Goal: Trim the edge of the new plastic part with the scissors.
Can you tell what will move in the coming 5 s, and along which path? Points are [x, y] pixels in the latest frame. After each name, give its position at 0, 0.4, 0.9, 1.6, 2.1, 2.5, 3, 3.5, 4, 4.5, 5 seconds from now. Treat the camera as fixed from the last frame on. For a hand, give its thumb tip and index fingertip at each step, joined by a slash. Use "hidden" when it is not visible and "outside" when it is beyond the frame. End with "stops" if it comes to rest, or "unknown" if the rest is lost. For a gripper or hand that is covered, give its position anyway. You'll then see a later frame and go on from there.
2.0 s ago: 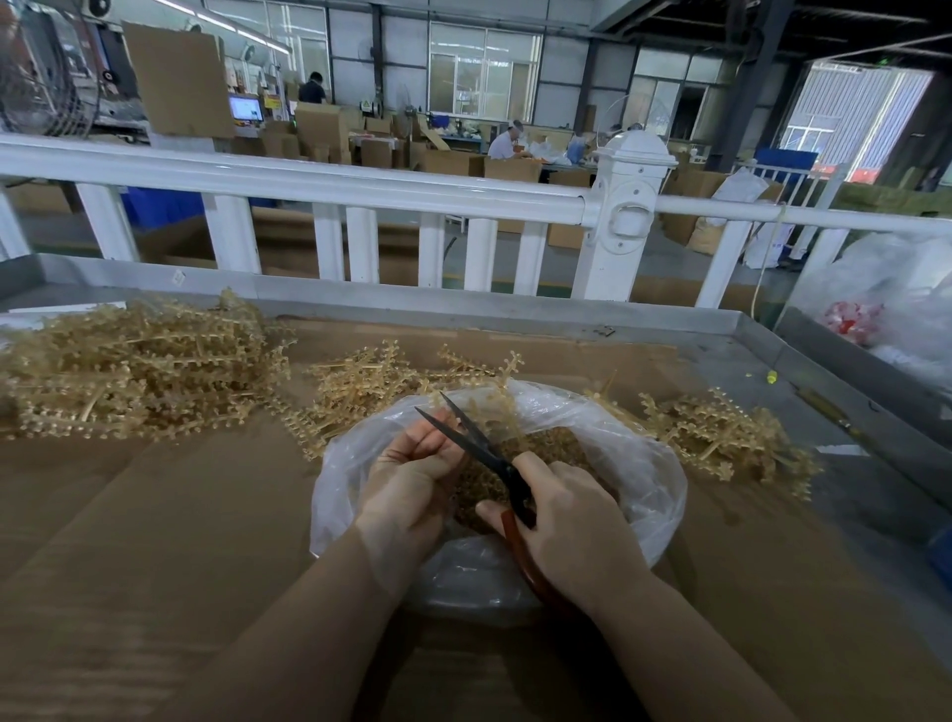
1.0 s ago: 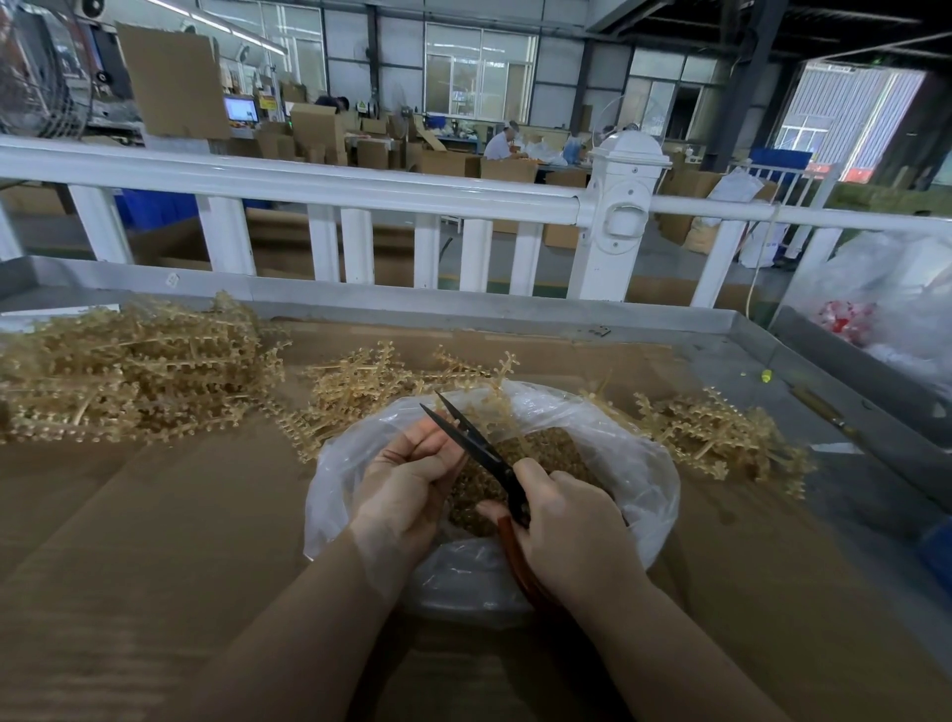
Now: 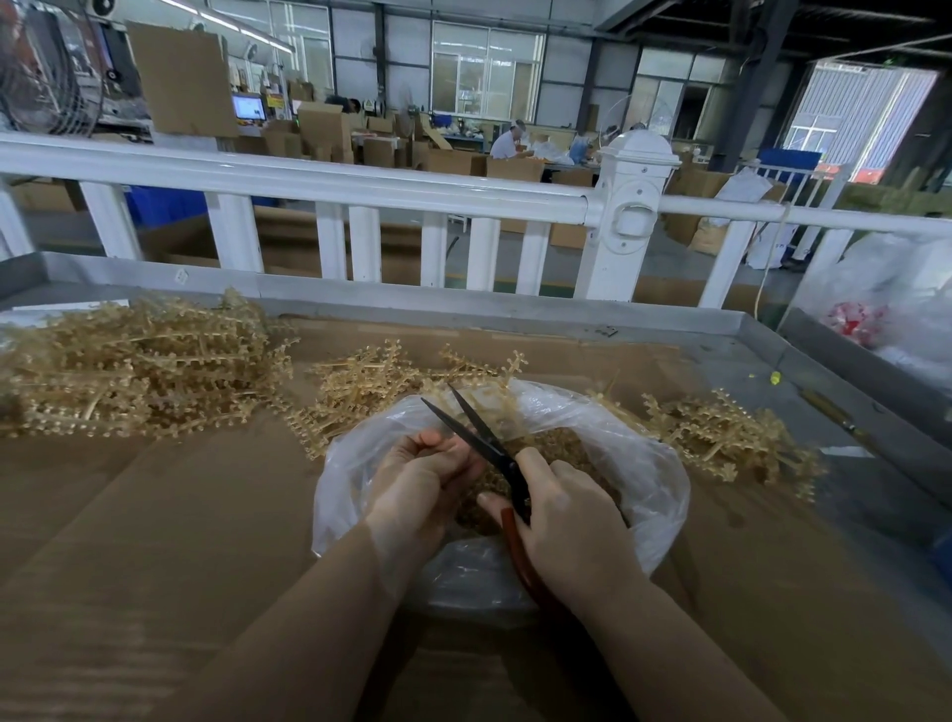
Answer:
red-handled scissors: [513, 473] [523, 467] [520, 466] [517, 476] [518, 476] [526, 464] [519, 471] [523, 469] [530, 461] [526, 464] [515, 479]
small golden plastic sprig: [469, 424] [462, 416] [454, 414] [465, 421] [467, 418] [467, 411] [465, 408] [467, 409] [452, 408] [464, 411] [458, 416]
left hand: [465, 452]/[451, 434] [465, 441]/[446, 427] [456, 443]/[453, 434] [462, 445]/[443, 434] [471, 450]/[463, 435] [467, 452]/[467, 427] [463, 432]/[465, 430] [463, 440]/[459, 428] [443, 419]/[450, 416] [460, 434]/[460, 413] [456, 443]/[461, 425]
right hand: [478, 491]/[504, 473] [486, 485]/[515, 472] [490, 485]/[515, 469] [482, 500]/[506, 477] [484, 491]/[511, 480] [488, 474]/[519, 467] [487, 482]/[515, 468] [493, 486]/[518, 466] [498, 481]/[527, 460] [494, 483]/[521, 462] [483, 495]/[504, 469]

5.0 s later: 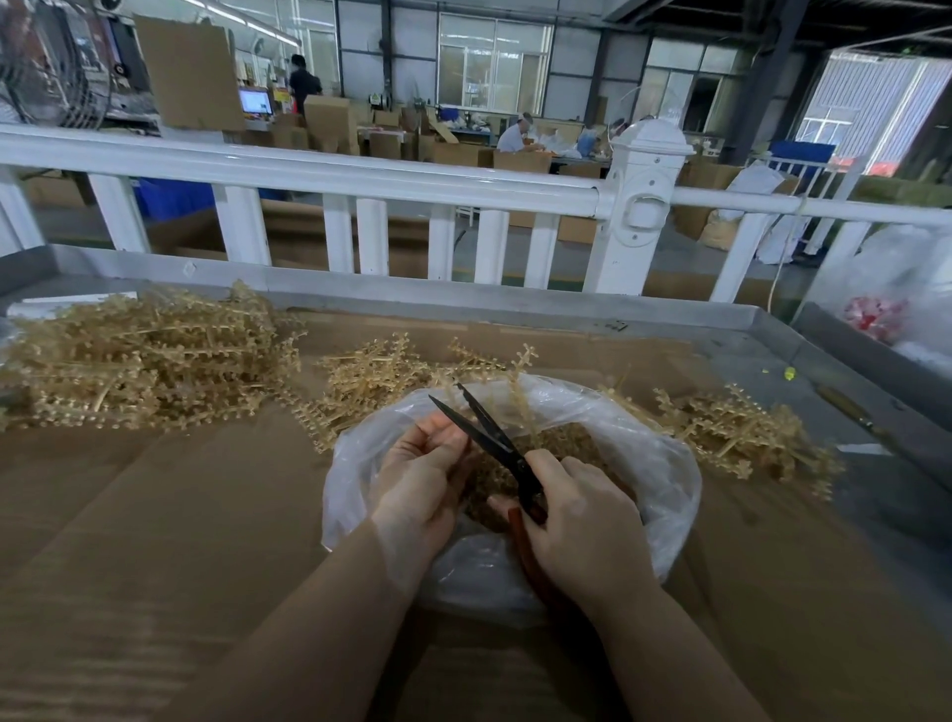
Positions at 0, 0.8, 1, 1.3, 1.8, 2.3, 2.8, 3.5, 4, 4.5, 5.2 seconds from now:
red-handled scissors: [525, 475] [524, 475] [524, 476] [525, 477] [524, 478] [539, 464] [547, 466] [539, 479] [567, 451] [542, 467] [521, 456]
left hand: [465, 437]/[470, 420] [469, 432]/[453, 432] [469, 433]/[453, 433] [468, 431]/[454, 433] [471, 435]/[456, 433] [482, 449]/[477, 408] [478, 452]/[466, 401] [466, 442]/[462, 399] [483, 460]/[475, 410] [481, 429]/[479, 423] [473, 433]/[479, 425]
right hand: [493, 491]/[513, 464] [488, 494]/[514, 467] [488, 498]/[519, 472] [487, 496]/[514, 467] [493, 491]/[517, 471] [501, 483]/[526, 468] [506, 481]/[528, 472] [503, 505]/[529, 481] [525, 464]/[550, 467] [509, 483]/[529, 464] [486, 470]/[507, 444]

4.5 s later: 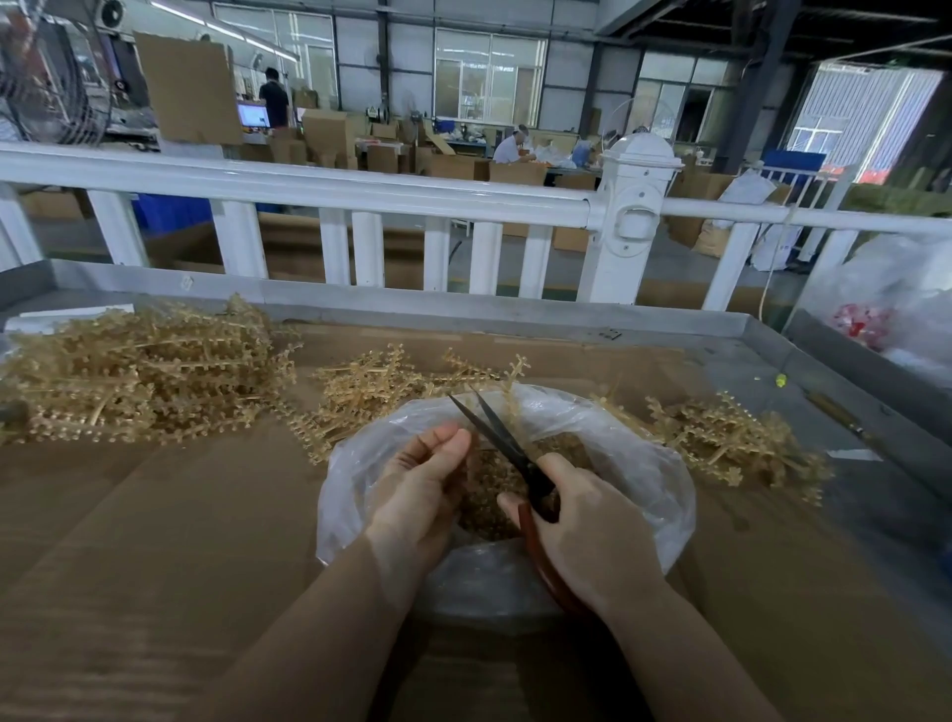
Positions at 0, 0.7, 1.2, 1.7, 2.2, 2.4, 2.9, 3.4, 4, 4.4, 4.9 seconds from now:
red-handled scissors: [534, 476] [512, 465] [520, 479] [514, 481] [512, 474] [511, 473] [510, 478] [510, 474] [510, 473] [524, 464] [529, 463]
small golden plastic sprig: [474, 424] [469, 434] [467, 435] [467, 428] [464, 422] [464, 421] [465, 423] [463, 420] [464, 423] [448, 425] [418, 389]
left hand: [473, 439]/[472, 433] [466, 443]/[472, 435] [462, 441]/[474, 432] [465, 443]/[479, 436] [473, 445]/[485, 445] [475, 443]/[480, 443] [465, 438]/[471, 442] [466, 438]/[472, 445] [469, 440]/[470, 445] [450, 434]/[458, 439] [414, 397]/[420, 402]
right hand: [501, 492]/[521, 473] [477, 480]/[498, 454] [485, 497]/[509, 469] [479, 495]/[500, 460] [475, 490]/[500, 473] [475, 487]/[500, 472] [472, 494]/[503, 480] [474, 490]/[508, 479] [474, 484]/[505, 477] [496, 486]/[523, 461] [504, 483]/[527, 458]

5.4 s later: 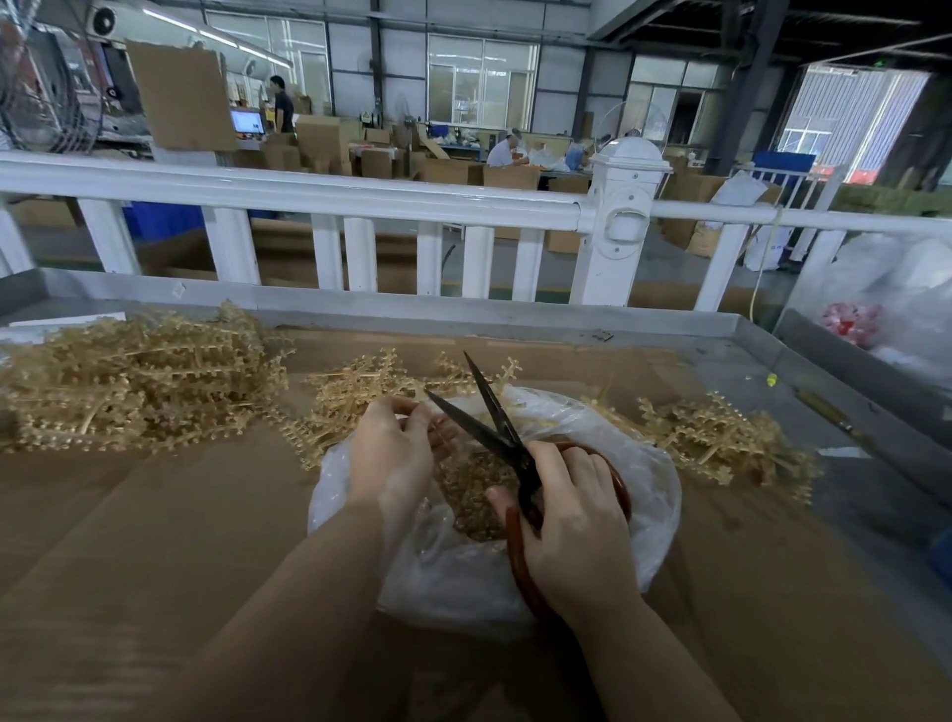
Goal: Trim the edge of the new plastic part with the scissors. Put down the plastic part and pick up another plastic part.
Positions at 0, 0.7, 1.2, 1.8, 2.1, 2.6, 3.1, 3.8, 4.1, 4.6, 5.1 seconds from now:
red-handled scissors: [525, 466] [533, 463] [528, 463] [527, 465] [520, 468] [516, 474] [521, 469] [537, 461] [533, 462] [529, 468] [551, 456]
branched golden plastic sprig: hidden [392, 421] [322, 485] [325, 535] [328, 535] [323, 529] [332, 516] [406, 496] [403, 491] [409, 490] [459, 455]
left hand: [416, 403]/[423, 407] [371, 398]/[381, 396] [357, 425]/[345, 455] [366, 471]/[328, 423] [369, 449]/[339, 428] [327, 447]/[337, 420] [357, 371]/[346, 361] [443, 430]/[448, 423] [396, 407]/[403, 383] [409, 447]/[416, 429] [481, 431]/[464, 415]
right hand: [499, 482]/[524, 449] [505, 474]/[529, 446] [503, 476]/[526, 448] [499, 481]/[523, 450] [492, 488]/[519, 454] [491, 493]/[514, 455] [496, 491]/[523, 459] [509, 478]/[536, 451] [506, 478]/[532, 452] [503, 483]/[529, 457] [527, 461]/[550, 446]

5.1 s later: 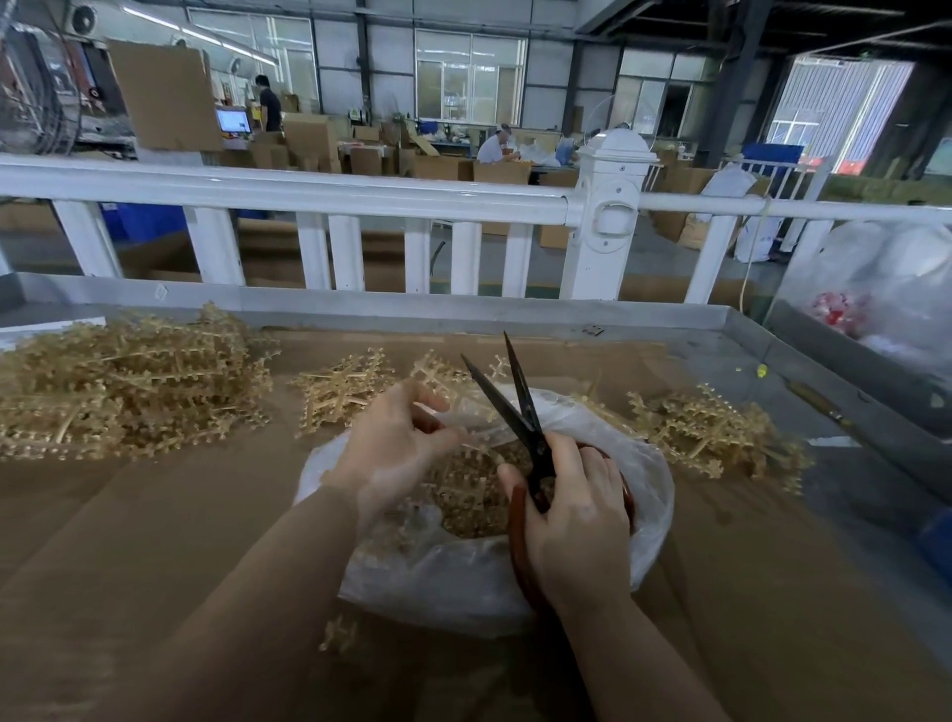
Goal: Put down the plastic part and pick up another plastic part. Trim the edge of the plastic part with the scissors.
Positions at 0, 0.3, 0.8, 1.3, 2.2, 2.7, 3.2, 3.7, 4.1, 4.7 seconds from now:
red-handled scissors: [540, 453] [546, 449] [540, 456] [575, 453] [545, 453] [553, 452] [545, 455] [540, 457] [532, 459] [500, 468]
branched golden plastic sprig: [446, 454] [462, 448] [470, 453] [483, 441] [469, 434] [469, 431] [467, 435] [461, 434] [426, 388] [410, 379]
left hand: [468, 429]/[450, 413] [470, 451]/[476, 449] [461, 493]/[478, 420] [478, 466]/[480, 448] [486, 460]/[503, 451] [515, 461]/[509, 458] [524, 465]/[515, 471] [504, 470]/[507, 475] [452, 420]/[433, 417] [424, 414]/[412, 403]
right hand: [515, 458]/[539, 443] [520, 455]/[542, 440] [526, 462]/[522, 435] [547, 451]/[556, 417] [518, 462]/[521, 431] [518, 467]/[524, 426] [514, 470]/[514, 433] [506, 467]/[510, 443] [489, 473]/[505, 443] [471, 493]/[489, 454]

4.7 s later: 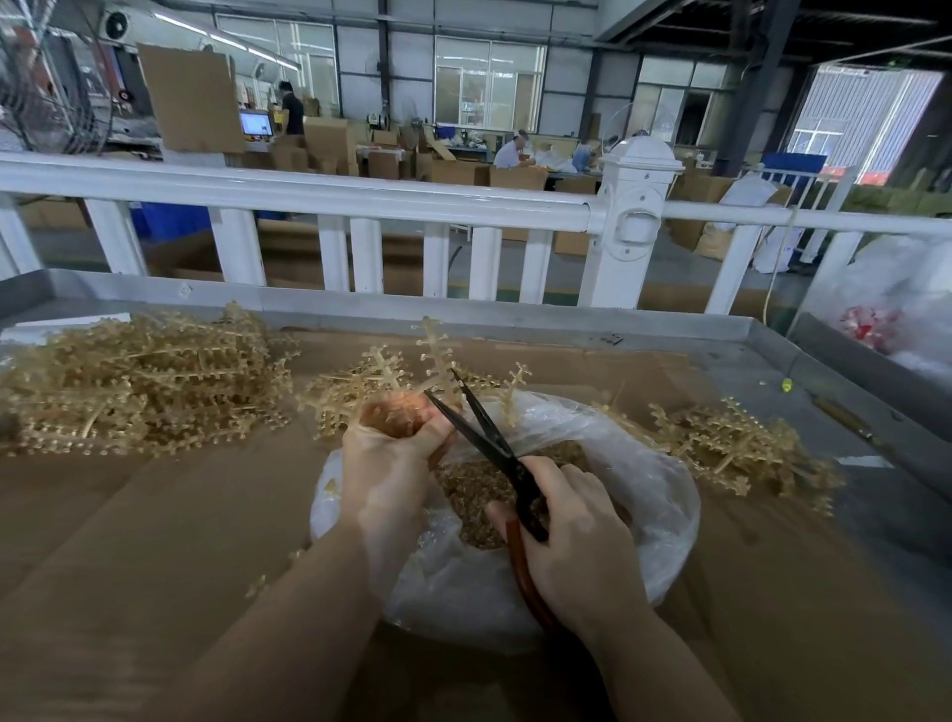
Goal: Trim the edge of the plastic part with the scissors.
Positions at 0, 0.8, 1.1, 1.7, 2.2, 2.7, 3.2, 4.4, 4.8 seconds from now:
red-handled scissors: [521, 476] [523, 481] [523, 481] [530, 481] [565, 459] [573, 437] [523, 457] [522, 479] [525, 476]
branched golden plastic sprig: [431, 384] [437, 397] [439, 398] [443, 400] [462, 394] [482, 407] [443, 382] [453, 395] [458, 398]
left hand: [445, 419]/[433, 407] [463, 437]/[457, 427] [466, 436]/[460, 426] [469, 434]/[457, 426] [492, 429]/[469, 411] [508, 449]/[493, 438] [466, 409]/[443, 400] [469, 438]/[468, 428] [483, 438]/[480, 425]
right hand: [491, 501]/[509, 462] [487, 498]/[509, 479] [489, 496]/[511, 479] [492, 500]/[513, 491] [521, 452]/[531, 469] [525, 449]/[535, 415] [478, 461]/[506, 474] [481, 494]/[508, 484] [484, 489]/[505, 479]

